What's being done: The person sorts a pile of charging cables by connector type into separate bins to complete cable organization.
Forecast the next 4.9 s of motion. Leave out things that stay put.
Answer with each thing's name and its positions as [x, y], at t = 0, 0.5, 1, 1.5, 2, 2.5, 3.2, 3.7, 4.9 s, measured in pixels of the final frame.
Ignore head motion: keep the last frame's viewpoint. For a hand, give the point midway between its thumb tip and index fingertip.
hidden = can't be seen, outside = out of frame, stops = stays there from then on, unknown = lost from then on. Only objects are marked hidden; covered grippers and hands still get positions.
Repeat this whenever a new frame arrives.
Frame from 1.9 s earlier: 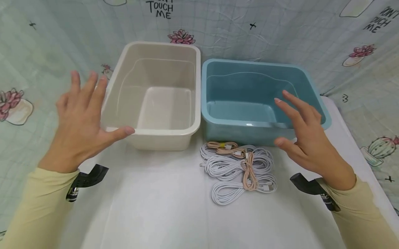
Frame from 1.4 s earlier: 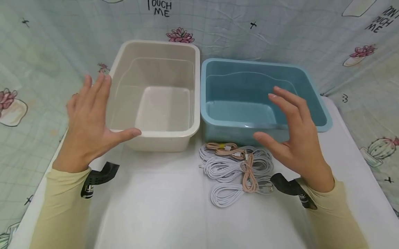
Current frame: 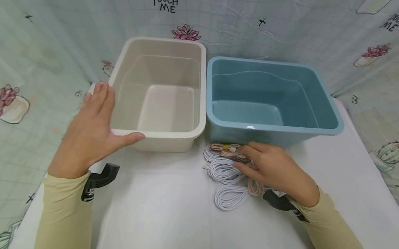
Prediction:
coiled pink charging cable: [255, 181] [255, 181] [255, 178] [252, 178] [238, 170] [234, 172] [232, 174] [233, 176] [239, 164]
right hand: [235, 160] [247, 161] [252, 172] [246, 175] [237, 171] [236, 175] [234, 175] [230, 178] [237, 160]

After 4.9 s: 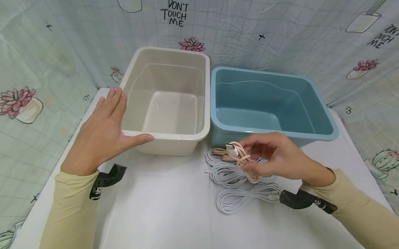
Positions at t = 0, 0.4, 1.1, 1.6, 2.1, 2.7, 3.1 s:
coiled pink charging cable: [243, 160] [245, 142] [231, 109] [219, 87] [208, 74] [191, 66] [183, 59]
right hand: [241, 160] [241, 143] [227, 108] [215, 86] [201, 73] [185, 63] [177, 57]

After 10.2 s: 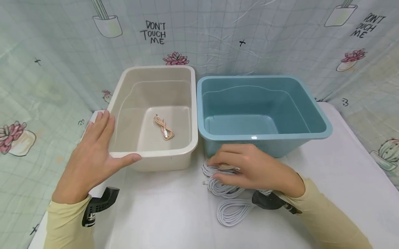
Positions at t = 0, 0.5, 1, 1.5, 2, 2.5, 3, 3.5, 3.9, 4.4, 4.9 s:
coiled pink charging cable: [228, 167] [228, 167] [228, 167] [228, 167] [228, 167] [225, 166] [223, 167] [221, 167] [221, 166] [217, 166] [216, 167]
right hand: [210, 174] [217, 173] [221, 171] [225, 166] [226, 165] [226, 166] [224, 166] [220, 169] [220, 167] [219, 169] [217, 169]

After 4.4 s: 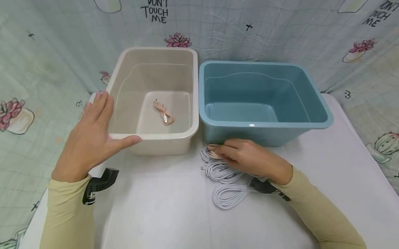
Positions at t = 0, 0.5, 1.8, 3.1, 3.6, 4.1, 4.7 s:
coiled pink charging cable: [218, 155] [218, 156] [208, 155] [195, 113] [188, 98] [177, 86] [156, 81]
right hand: [218, 157] [217, 157] [207, 159] [197, 115] [188, 101] [176, 89] [156, 84]

